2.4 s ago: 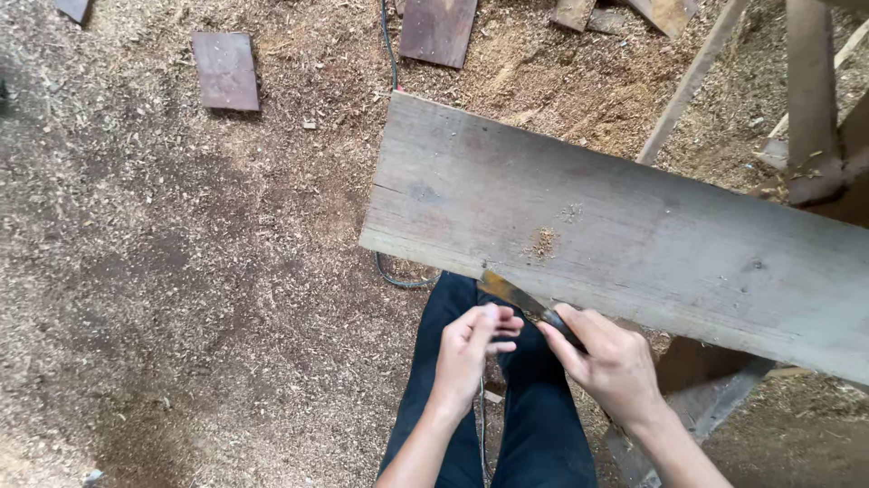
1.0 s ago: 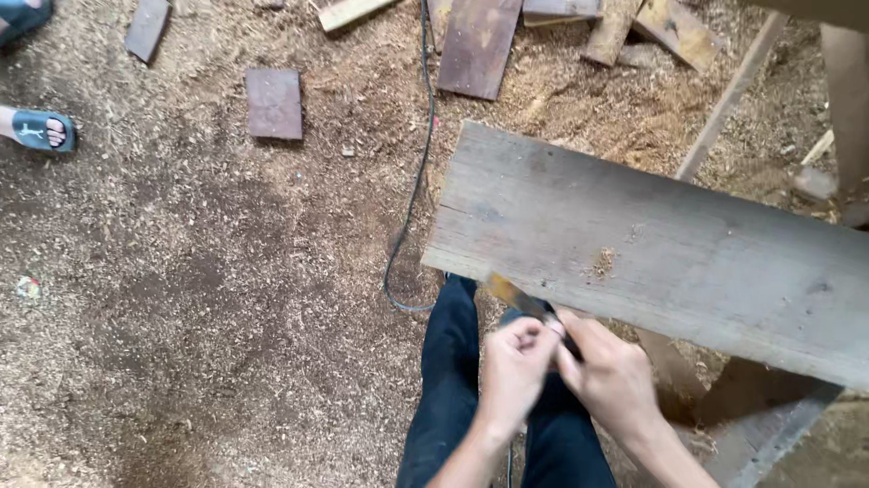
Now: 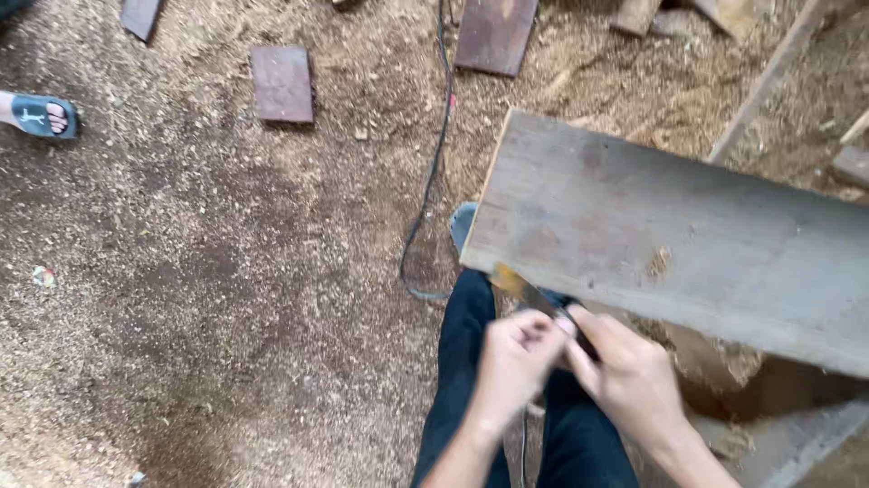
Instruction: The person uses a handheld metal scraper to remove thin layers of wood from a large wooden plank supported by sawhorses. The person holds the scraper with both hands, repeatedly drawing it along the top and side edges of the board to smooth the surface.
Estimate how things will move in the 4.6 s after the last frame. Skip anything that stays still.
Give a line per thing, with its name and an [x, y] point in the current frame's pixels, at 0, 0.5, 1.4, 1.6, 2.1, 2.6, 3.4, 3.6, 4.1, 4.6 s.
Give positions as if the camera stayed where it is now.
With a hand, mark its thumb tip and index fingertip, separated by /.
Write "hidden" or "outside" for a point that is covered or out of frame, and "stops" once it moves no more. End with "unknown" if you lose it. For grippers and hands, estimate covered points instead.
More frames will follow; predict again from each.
rusty metal scraper: [538, 300] [501, 285] [536, 305] [543, 315] [580, 325] [593, 326] [565, 293] [565, 296] [574, 304] [584, 302]
left hand: [567, 327]/[569, 340] [523, 322]/[511, 326] [533, 313]/[527, 310] [546, 327]/[557, 312] [529, 320]/[555, 299] [614, 155]/[596, 93] [601, 272]/[652, 238] [589, 264]/[636, 231] [577, 289]/[617, 286] [581, 289]/[620, 284]
right hand: [567, 345]/[573, 313] [517, 329]/[521, 307] [501, 322]/[483, 292] [519, 341]/[523, 317] [566, 341]/[595, 325] [570, 335]/[592, 322] [531, 294]/[559, 294] [525, 295]/[552, 294] [548, 307]/[573, 300] [549, 305]/[570, 299]

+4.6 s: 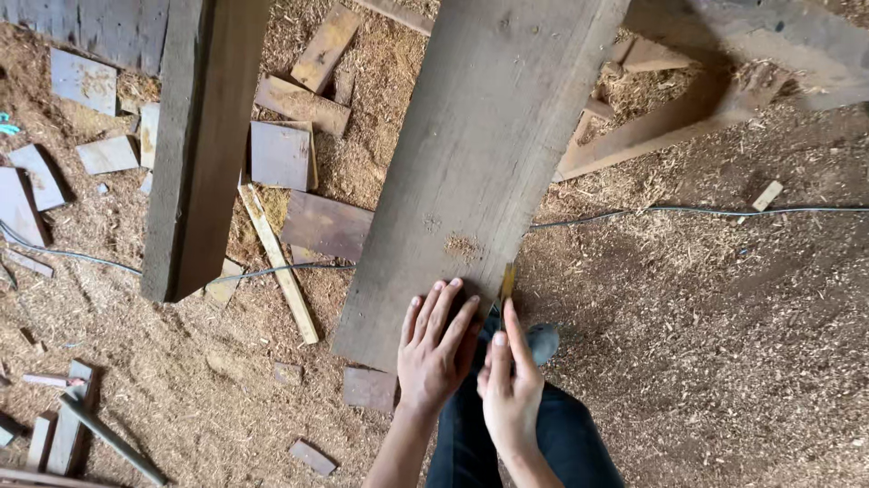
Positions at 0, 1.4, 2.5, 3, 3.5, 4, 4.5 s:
rusty metal scraper: [505, 298] [524, 280] [516, 261] [534, 238] [557, 174] [556, 184] [564, 188]
left hand: [474, 326]/[471, 296] [476, 321]/[476, 297] [480, 314]/[485, 284] [480, 311]/[487, 284] [489, 290]/[491, 267] [543, 210]/[542, 173] [548, 199]/[541, 169]
right hand: [493, 344]/[501, 308] [522, 299]/[531, 265] [512, 296]/[522, 266] [534, 261]/[543, 230] [551, 234]/[559, 202] [559, 223]/[564, 195] [564, 225]/[569, 199]

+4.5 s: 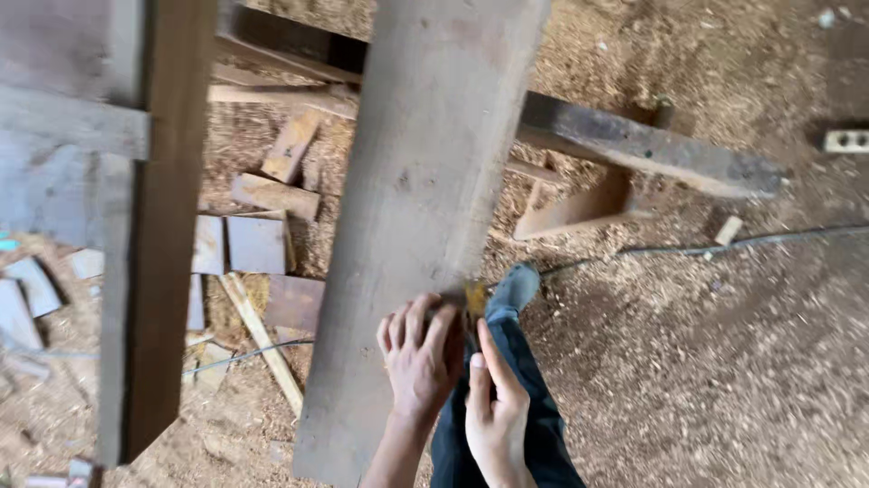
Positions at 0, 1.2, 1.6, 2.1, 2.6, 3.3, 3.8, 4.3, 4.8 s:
rusty metal scraper: [475, 316] [487, 241] [493, 199] [493, 223] [475, 278] [453, 360] [451, 388] [441, 413] [436, 430]
left hand: [462, 328]/[451, 303] [458, 301]/[456, 288] [457, 302]/[453, 286] [456, 299]/[454, 285] [424, 356]/[422, 333] [430, 406]/[426, 378] [428, 410]/[425, 384] [427, 429]/[425, 397] [420, 432]/[416, 409]
right hand: [477, 354]/[482, 324] [489, 255]/[496, 220] [497, 246]/[502, 209] [494, 265]/[500, 229] [475, 318]/[480, 283] [456, 401]/[463, 364] [449, 425]/[455, 393] [445, 455]/[451, 417] [439, 468]/[445, 432]

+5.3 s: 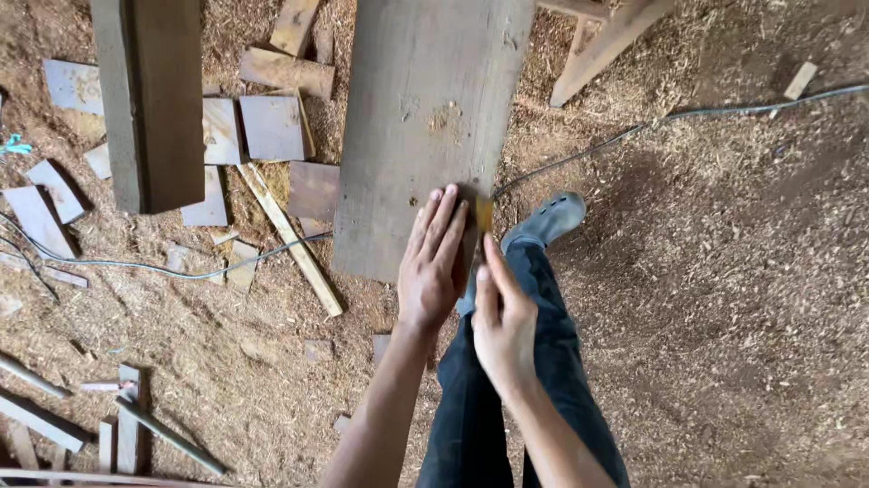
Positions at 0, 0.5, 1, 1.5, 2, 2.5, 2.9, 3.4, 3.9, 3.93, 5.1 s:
rusty metal scraper: [483, 232] [464, 278] [471, 296] [475, 268] [482, 255] [476, 283] [482, 259] [482, 256] [477, 266] [476, 262] [476, 272]
left hand: [467, 239]/[461, 204] [449, 245]/[449, 199] [453, 230]/[460, 209] [455, 232]/[457, 215] [451, 237]/[456, 221] [449, 231]/[455, 214] stops
right hand: [483, 274]/[489, 240] [470, 325]/[475, 293] [473, 314]/[478, 282] [475, 312]/[480, 282] [482, 306]/[488, 276] [476, 312]/[481, 280] [482, 284]/[490, 254] [478, 304]/[484, 273] [478, 314]/[483, 284] [477, 316]/[482, 285] [476, 327]/[481, 298]

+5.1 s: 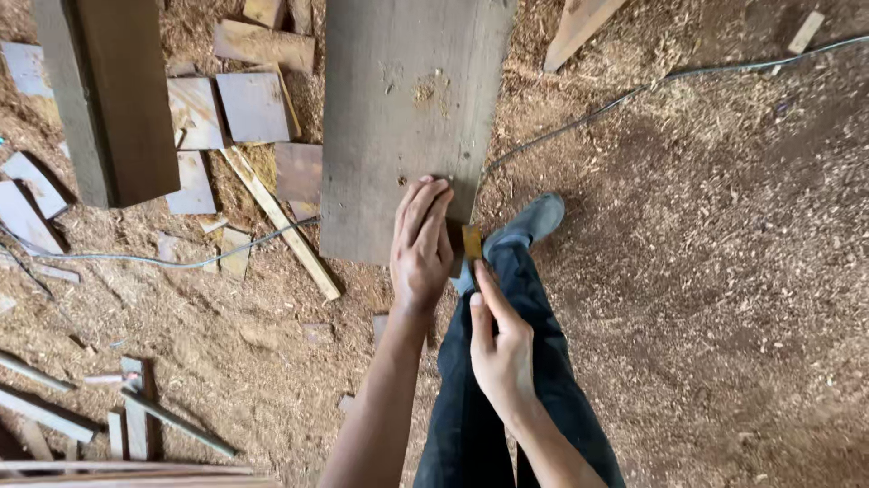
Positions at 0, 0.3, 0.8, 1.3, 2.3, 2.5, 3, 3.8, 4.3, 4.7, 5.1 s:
rusty metal scraper: [474, 259] [468, 290] [468, 303] [480, 235] [485, 208] [493, 162] [500, 136] [513, 96] [507, 116] [517, 65] [519, 58]
left hand: [442, 219]/[450, 198] [444, 219]/[453, 197] [438, 227]/[449, 206] [445, 219]/[451, 198] [457, 215]/[453, 191] [457, 218]/[453, 197] [456, 216]/[454, 193] [466, 194]/[444, 145] [470, 188]/[447, 138] stops
right hand: [475, 315]/[479, 285] [472, 329]/[476, 299] [472, 308]/[477, 276] [478, 289]/[486, 253] [487, 228]/[493, 194] [488, 226]/[495, 190] [501, 176]/[509, 140] [512, 151]/[518, 116] [508, 149]/[513, 115] [512, 126]/[520, 91] [511, 119]/[519, 84]

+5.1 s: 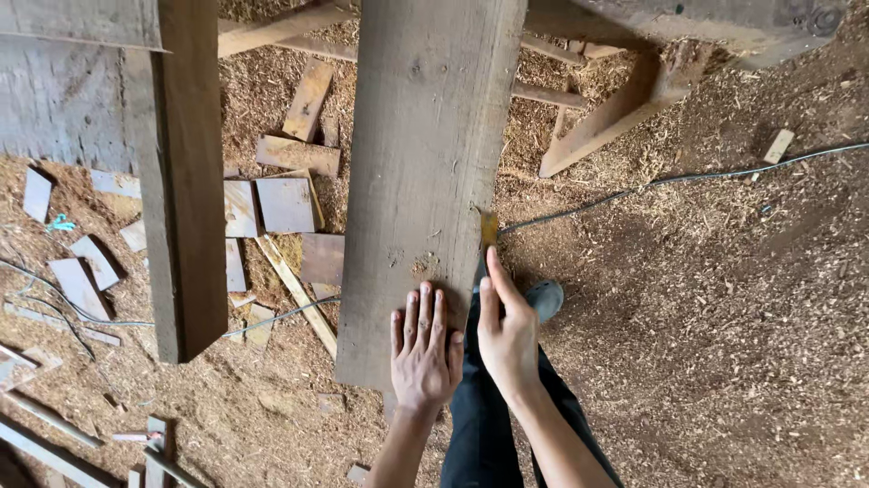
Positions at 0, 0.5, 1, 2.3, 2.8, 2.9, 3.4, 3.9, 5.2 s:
rusty metal scraper: [489, 244] [481, 257] [487, 269] [503, 185] [500, 191] [510, 151] [497, 206] [503, 161] [525, 58]
left hand: [453, 331]/[432, 291] [456, 329]/[437, 289] [454, 332]/[435, 293] [455, 329]/[436, 289] [455, 331]/[436, 292] [455, 332]/[436, 293] [467, 256]/[454, 213] [470, 240]/[456, 197] [491, 156]/[473, 109]
right hand: [482, 293]/[490, 261] [482, 283]/[488, 251] [485, 312]/[489, 281] [500, 237]/[506, 205] [501, 215]/[506, 185] [504, 204]/[510, 175] [501, 226]/[509, 197] [504, 202]/[511, 175] [527, 104]/[531, 88]

